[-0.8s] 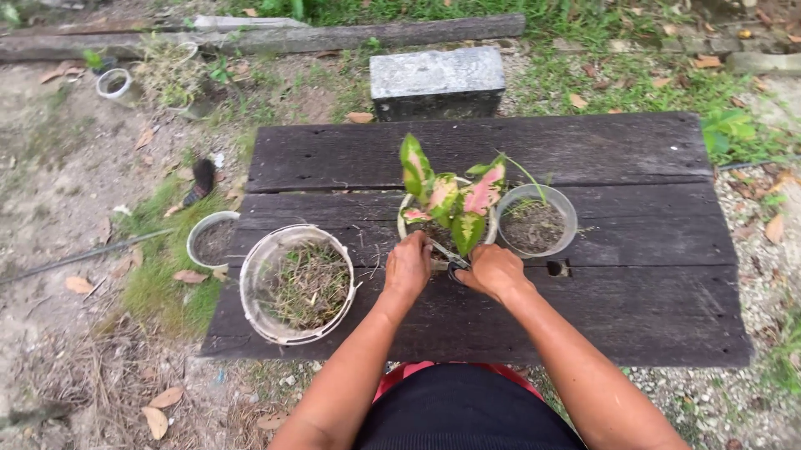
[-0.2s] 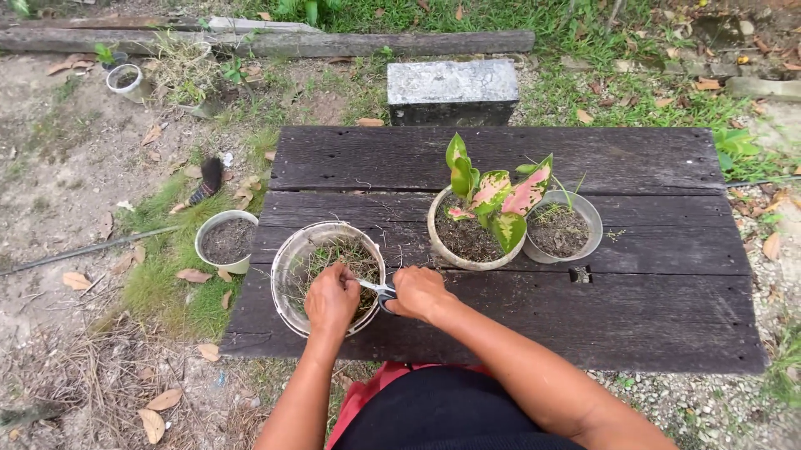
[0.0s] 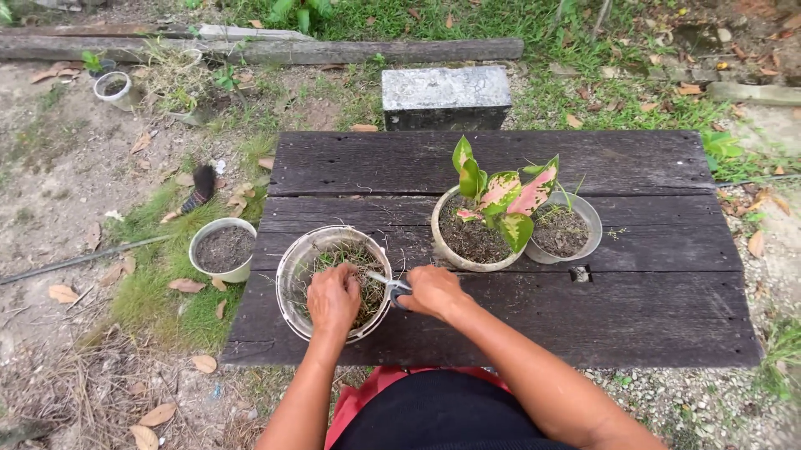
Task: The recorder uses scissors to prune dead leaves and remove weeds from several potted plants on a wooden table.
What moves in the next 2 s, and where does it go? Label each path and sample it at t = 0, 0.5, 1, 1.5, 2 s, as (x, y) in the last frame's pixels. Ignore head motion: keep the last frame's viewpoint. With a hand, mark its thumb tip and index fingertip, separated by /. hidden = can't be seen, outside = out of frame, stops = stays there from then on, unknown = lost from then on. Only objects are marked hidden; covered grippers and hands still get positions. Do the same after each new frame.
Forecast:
black-handled scissors: (393, 286) (474, 260) (475, 248) (486, 257) (503, 259)
left hand: (351, 278)/(353, 270) (436, 250)/(441, 240) (441, 250)/(449, 238) (443, 248)/(449, 239) (479, 237)/(460, 229)
right hand: (400, 304)/(415, 293) (470, 267)/(498, 280) (465, 250)/(489, 271) (474, 262)/(504, 275) (504, 270)/(526, 271)

